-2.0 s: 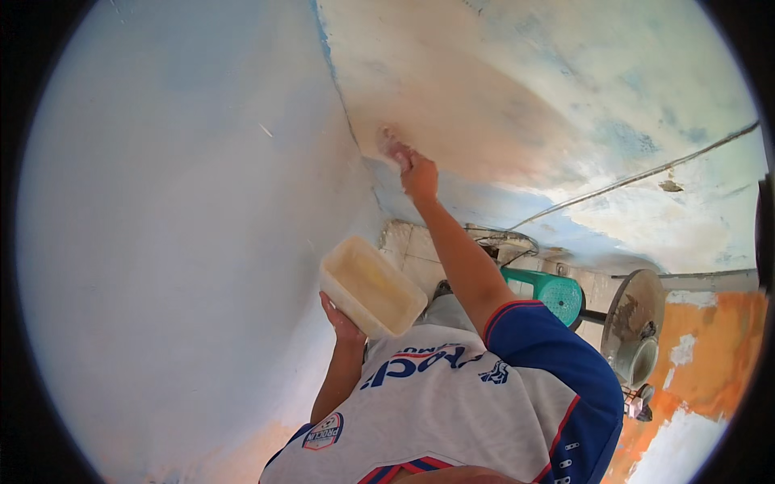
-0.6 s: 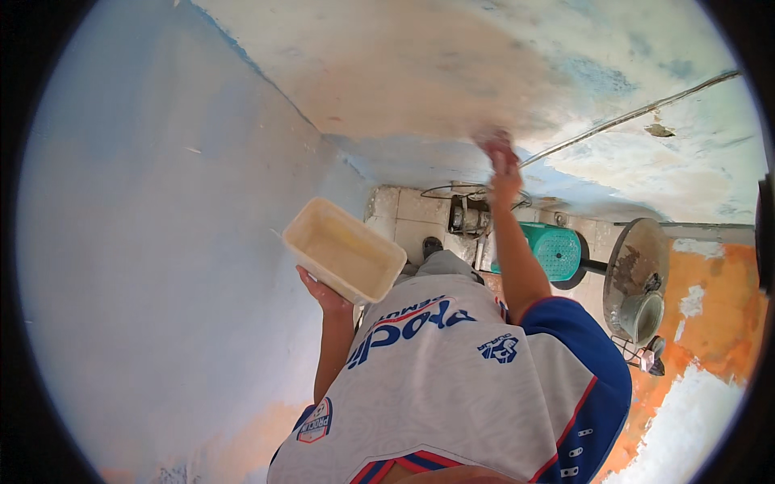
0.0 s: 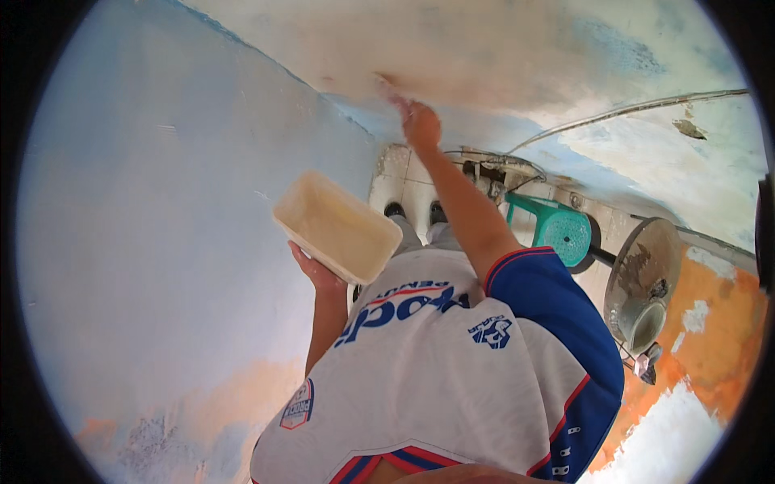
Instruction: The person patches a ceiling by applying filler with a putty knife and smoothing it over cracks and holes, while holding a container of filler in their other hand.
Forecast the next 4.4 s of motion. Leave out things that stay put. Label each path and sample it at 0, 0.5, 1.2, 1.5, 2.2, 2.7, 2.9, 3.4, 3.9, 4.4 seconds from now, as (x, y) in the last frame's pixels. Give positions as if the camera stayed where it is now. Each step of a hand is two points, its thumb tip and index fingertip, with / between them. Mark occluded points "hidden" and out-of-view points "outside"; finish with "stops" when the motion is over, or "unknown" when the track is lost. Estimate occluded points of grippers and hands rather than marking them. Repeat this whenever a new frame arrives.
cream plastic filler tub: (337, 227) (322, 211) (311, 208) (316, 209) (349, 231) (349, 241) (356, 235) (349, 228) (354, 219) (325, 211)
red plastic putty knife: (392, 94) (545, 153) (500, 122) (503, 141) (464, 147) (482, 143) (494, 124) (505, 127) (483, 118) (456, 115)
left hand: (291, 241)/(310, 216) (275, 228)/(295, 203) (266, 219)/(286, 194) (271, 224)/(293, 197) (305, 252)/(324, 224) (305, 262)/(325, 233) (314, 255)/(333, 228) (313, 254)/(332, 222) (313, 239)/(333, 208) (279, 232)/(303, 200)
right hand: (401, 107)/(407, 104) (541, 167)/(547, 172) (506, 129)/(508, 123) (507, 160)/(510, 155) (476, 152)/(479, 147) (489, 151)/(488, 142) (501, 131)/(501, 124) (513, 135)/(514, 130) (491, 130)/(492, 126) (472, 125)/(475, 120)

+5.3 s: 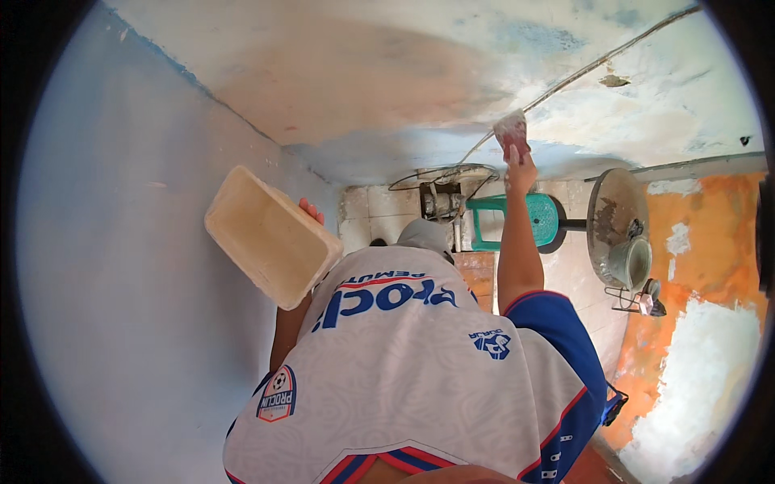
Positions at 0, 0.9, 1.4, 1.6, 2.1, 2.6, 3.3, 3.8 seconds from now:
cream plastic filler tub: (271, 237) (314, 200) (369, 181) (413, 207) (518, 223) (512, 225) (490, 219) (474, 215)
red plastic putty knife: (512, 134) (517, 149) (591, 198) (608, 233) (595, 236) (573, 241) (557, 246) (572, 211)
left hand: (262, 226)/(286, 198) (263, 213)/(288, 172) (286, 217)/(315, 154) (335, 227)/(371, 158) (444, 229)/(476, 173) (445, 239)/(474, 188) unknown
right hand: (507, 146)/(511, 146) (525, 165)/(526, 158) (612, 225)/(626, 222) (620, 261)/(632, 258) (611, 263)/(612, 267) (596, 264)/(592, 268) (576, 268)/(575, 265) (593, 231)/(597, 232)

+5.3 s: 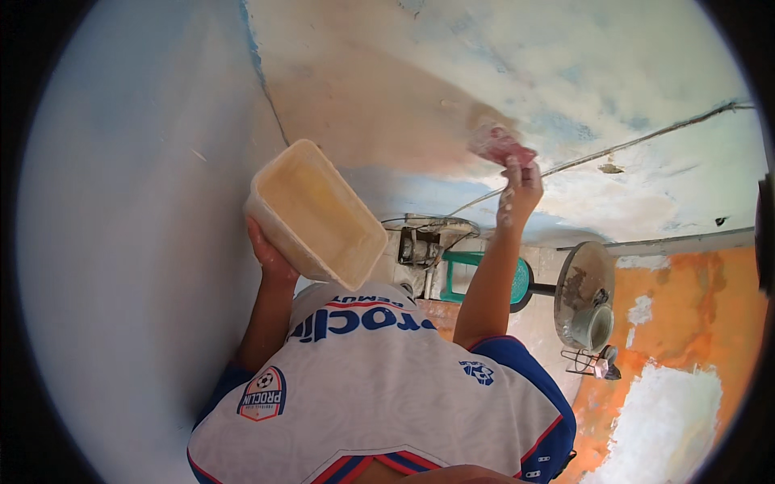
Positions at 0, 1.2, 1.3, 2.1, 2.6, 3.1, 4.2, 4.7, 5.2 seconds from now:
cream plastic filler tub: (317, 215) (313, 223) (312, 223) (310, 233) (312, 237) (309, 244) (311, 233) (322, 226) (337, 234)
red plastic putty knife: (499, 144) (492, 145) (468, 140) (526, 149) (526, 147) (544, 148) (515, 125) (554, 142) (522, 144)
left hand: (245, 217)/(278, 190) (244, 226)/(273, 199) (244, 227)/(272, 200) (242, 238)/(271, 211) (243, 240)/(274, 214) (241, 246)/(272, 220) (244, 238)/(273, 212) (256, 239)/(284, 210) (275, 252)/(298, 223)
right hand: (506, 158)/(507, 155) (499, 162)/(502, 157) (478, 156)/(481, 152) (516, 164)/(517, 164) (513, 157)/(515, 156) (530, 155)/(532, 148) (508, 144)/(507, 147) (549, 157)/(548, 161) (522, 155)/(521, 154)

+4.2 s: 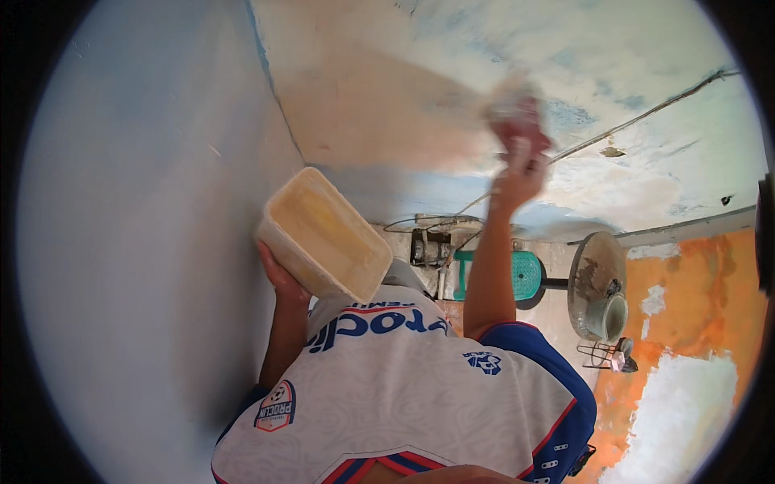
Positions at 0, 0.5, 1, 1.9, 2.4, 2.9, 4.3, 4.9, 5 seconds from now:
cream plastic filler tub: (323, 236) (334, 228) (348, 236) (344, 254) (340, 238) (346, 230) (321, 233) stops
red plastic putty knife: (517, 119) (556, 133) (526, 137) (549, 129) (534, 124) (462, 123) (503, 121) (417, 125) (434, 118)
left hand: (257, 243)/(285, 217) (268, 244)/(295, 214) (288, 255)/(310, 227) (285, 278)/(305, 247) (282, 261)/(303, 230) (281, 244)/(308, 218) (257, 245)/(282, 220) (263, 240)/(290, 217) (261, 238)/(289, 215)
right hand: (511, 137)/(510, 141) (552, 148)/(552, 152) (526, 148)/(525, 147) (539, 134)/(543, 132) (529, 134)/(532, 135) (478, 132)/(481, 116) (503, 136)/(504, 133) (426, 132)/(431, 128) (447, 127)/(453, 125)

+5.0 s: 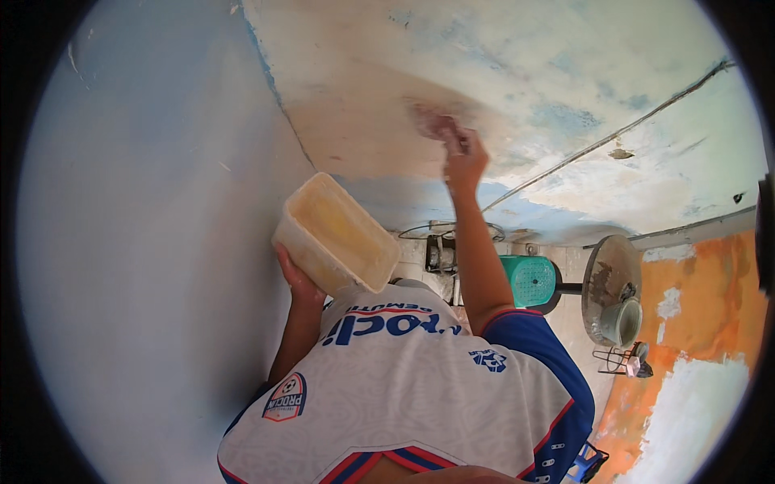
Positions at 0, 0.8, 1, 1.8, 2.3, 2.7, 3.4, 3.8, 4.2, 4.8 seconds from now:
cream plastic filler tub: (335, 236) (339, 236) (342, 237) hidden hidden (340, 242) (332, 240) (334, 242) (337, 244) (382, 255)
red plastic putty knife: (438, 125) (542, 141) (396, 124) (518, 150) (525, 138) (496, 133) (539, 138) (475, 149) (545, 162) (571, 170)
right hand: (452, 134)/(458, 131) (532, 149)/(533, 149) (419, 134)/(425, 136) (516, 163)/(518, 159) (527, 150)/(530, 146) (501, 144)/(505, 141) (544, 152)/(546, 151) (492, 162)/(496, 161) (550, 178)/(555, 173) (568, 177)/(568, 175)

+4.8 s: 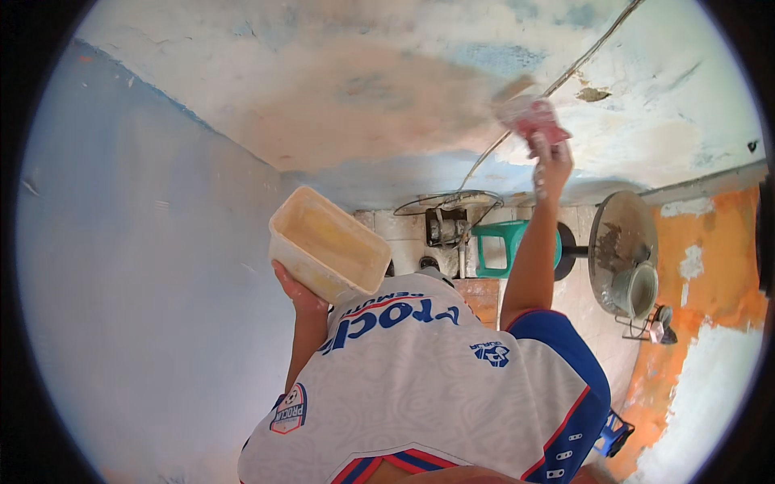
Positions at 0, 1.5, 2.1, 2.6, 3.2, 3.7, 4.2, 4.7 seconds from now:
cream plastic filler tub: (329, 244) (371, 251) (375, 256) (338, 253) (335, 224) (304, 228) (308, 226) (301, 228)
red plastic putty knife: (534, 122) (539, 120) (549, 124) (349, 130) (518, 139) (480, 109) (385, 140) (515, 103)
left hand: (271, 261)/(293, 234) (325, 281)/(336, 248) (324, 286)/(336, 255) (285, 282)/(300, 251) (275, 232)/(304, 211) (250, 241)/(274, 216) stops
right hand: (530, 131)/(532, 128) (534, 130)/(536, 126) (545, 132)/(547, 125) (358, 139)/(367, 132) (515, 154)/(520, 149) (487, 120)/(490, 116) (393, 154)/(401, 148) (513, 120)/(520, 118)

